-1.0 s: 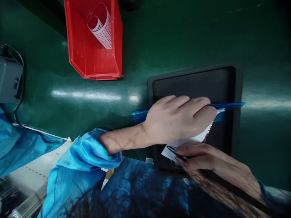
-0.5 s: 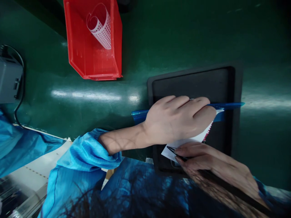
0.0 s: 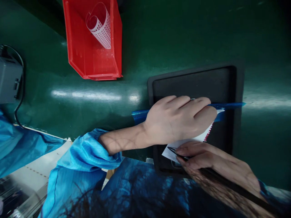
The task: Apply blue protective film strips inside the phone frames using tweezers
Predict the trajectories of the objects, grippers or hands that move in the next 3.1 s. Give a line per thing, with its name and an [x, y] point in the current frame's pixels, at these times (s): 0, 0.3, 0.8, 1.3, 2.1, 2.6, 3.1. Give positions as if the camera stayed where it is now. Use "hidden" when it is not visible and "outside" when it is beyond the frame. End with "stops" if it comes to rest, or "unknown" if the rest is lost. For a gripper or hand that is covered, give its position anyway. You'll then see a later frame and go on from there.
black tweezers: [182, 157] [182, 156] [182, 157] [183, 156] [187, 161] [182, 157] [183, 158]

